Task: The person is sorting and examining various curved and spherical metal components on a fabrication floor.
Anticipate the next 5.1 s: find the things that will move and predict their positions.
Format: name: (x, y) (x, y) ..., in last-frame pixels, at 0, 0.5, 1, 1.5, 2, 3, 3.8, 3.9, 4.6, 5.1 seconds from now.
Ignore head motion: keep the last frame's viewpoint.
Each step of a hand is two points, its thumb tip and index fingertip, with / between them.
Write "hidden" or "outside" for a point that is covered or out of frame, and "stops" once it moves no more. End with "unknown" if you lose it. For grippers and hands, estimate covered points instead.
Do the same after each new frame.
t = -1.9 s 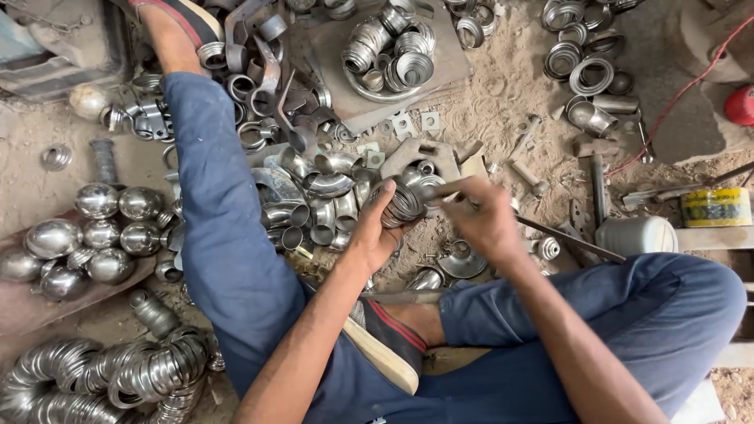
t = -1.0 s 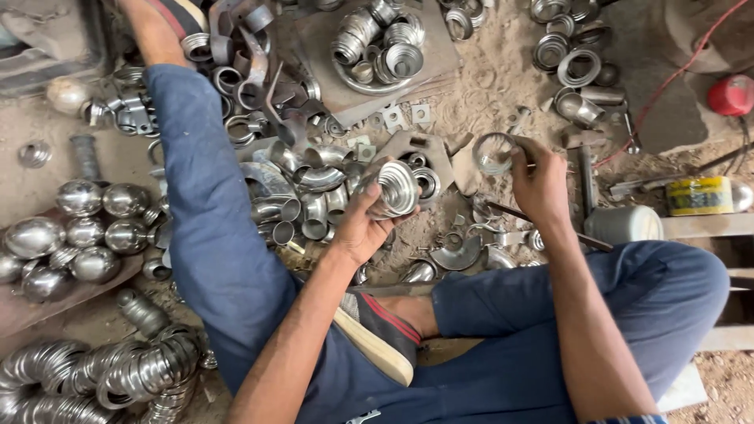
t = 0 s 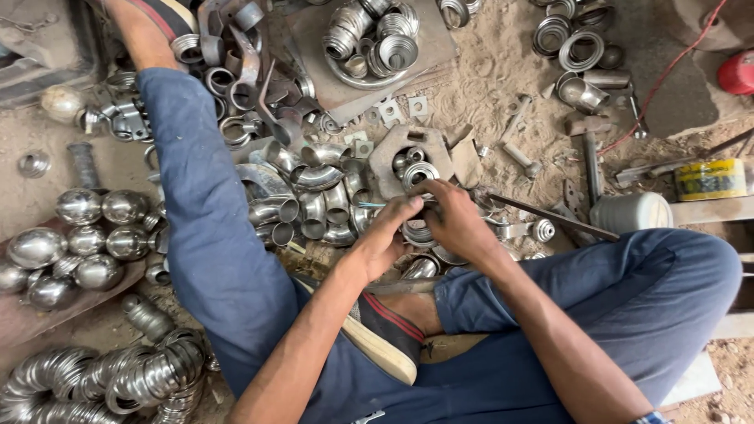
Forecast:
stack of nested steel rings: (415, 214) (387, 204) (388, 204) (373, 201) (373, 199) (381, 203) (379, 196) (374, 199) (347, 190) (369, 198)
wide steel ring cover: (418, 231) hidden hidden hidden hidden (400, 248) (400, 248) (400, 248) (401, 244) (399, 204)
stepped steel ring cover: (421, 177) (421, 177) (421, 177) (421, 177) (418, 191) (406, 196) (398, 182) hidden hidden hidden
left hand: (414, 204)/(421, 201) (381, 198)/(394, 180) (375, 183)/(391, 185) (351, 175)/(380, 185) (350, 173)/(381, 185) (365, 178)/(382, 188) (349, 169)/(382, 179) (352, 171)/(379, 180) (315, 174)/(357, 173) (348, 174)/(370, 181)
right hand: (429, 213)/(418, 184) (478, 229)/(478, 219) (523, 146)/(517, 143) (415, 202)/(412, 181) (430, 191)/(439, 183) (408, 206)/(417, 188) (411, 204)/(405, 185) (395, 223)/(383, 209) (406, 239)/(403, 218) (414, 203)/(416, 197)

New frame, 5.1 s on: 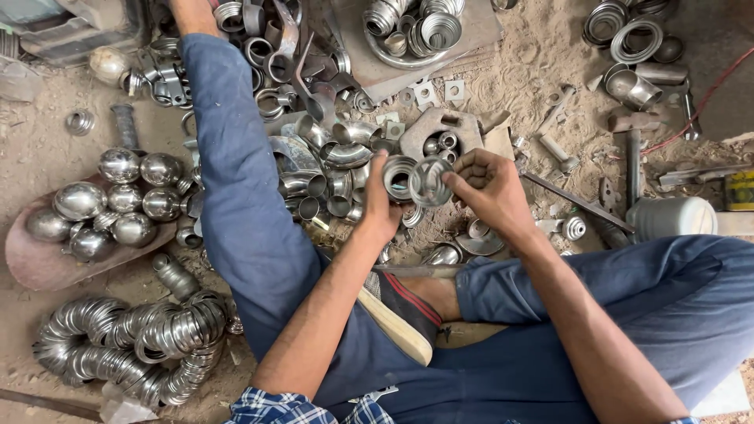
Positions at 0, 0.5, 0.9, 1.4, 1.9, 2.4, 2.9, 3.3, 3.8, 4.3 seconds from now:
stack of nested steel rings: (399, 178) (390, 171) (370, 171) (418, 188) (424, 186) (433, 186) (435, 191) (430, 218) (431, 218) (425, 207)
ridged steel ring cover: (411, 213) (411, 213) (411, 213) (415, 187) hidden hidden hidden hidden hidden hidden
left hand: (380, 152)/(402, 161) (363, 145)/(399, 154) (340, 150)/(376, 154) (397, 159)/(420, 168) (418, 170)/(419, 156) (429, 170)/(432, 163) (426, 191)/(432, 169) (421, 233)/(429, 187) (398, 228)/(420, 183) (411, 218)/(415, 176)
right hand: (446, 183)/(449, 177) (440, 179)/(438, 173) (419, 211)/(412, 200) (434, 173)/(439, 160) (437, 170)/(442, 155) (441, 168)/(432, 161) (440, 195)/(436, 165) (437, 239)/(446, 189) (430, 245)/(442, 183) (369, 347)/(360, 327)

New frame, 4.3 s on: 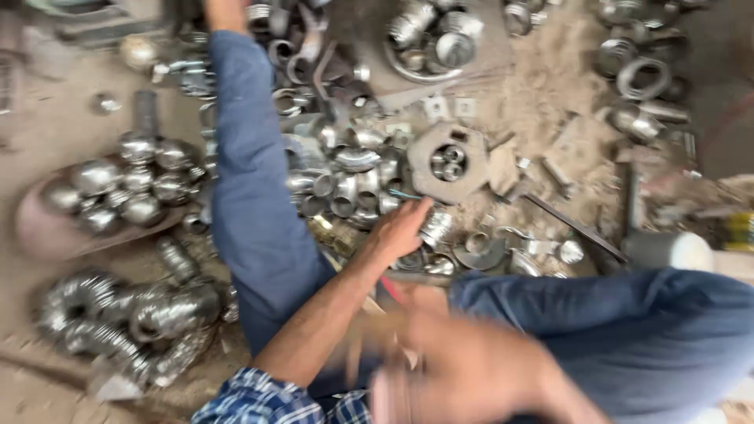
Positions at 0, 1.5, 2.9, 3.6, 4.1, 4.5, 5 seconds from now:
stack of nested steel rings: (435, 226) (433, 220) (433, 226) (439, 222) (430, 222) (434, 222) (419, 220)
smartphone in dark case: (395, 391) outside hidden hidden hidden hidden hidden
left hand: (420, 235)/(429, 195) (418, 231)/(426, 196) (416, 237)/(423, 201) (418, 237)/(419, 205) (400, 232)/(417, 203) (398, 234)/(410, 210) (425, 216)/(426, 203)
right hand: (373, 345)/(364, 328) (457, 411)/outside unknown

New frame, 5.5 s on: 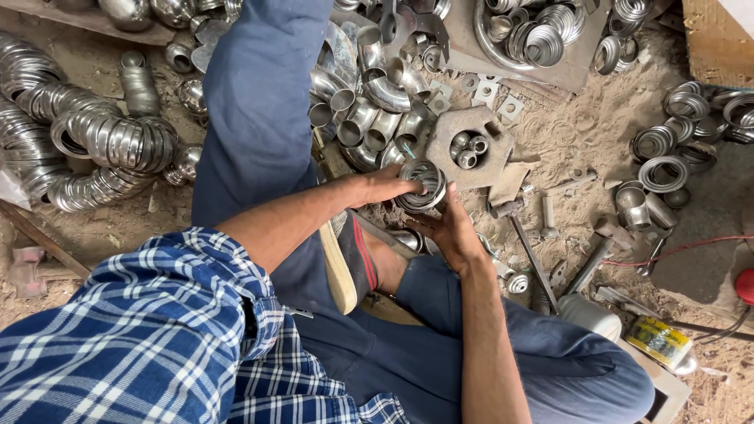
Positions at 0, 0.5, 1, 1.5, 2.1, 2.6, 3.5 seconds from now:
stack of nested steel rings: (421, 185) (415, 190) (412, 188) (407, 184) (408, 184) (398, 206) (404, 219)
left hand: (428, 192)/(424, 175) (415, 196)/(429, 174) (406, 194)/(430, 175) (408, 189)/(419, 179) (408, 190)/(411, 175) (391, 206)/(420, 190) (403, 219)/(414, 189)
right hand: (453, 184)/(425, 181) (449, 182)/(429, 177) (450, 178)/(432, 178) (441, 184)/(430, 181) (442, 187)/(435, 186) (481, 226)/(487, 213) (483, 225)/(488, 224)

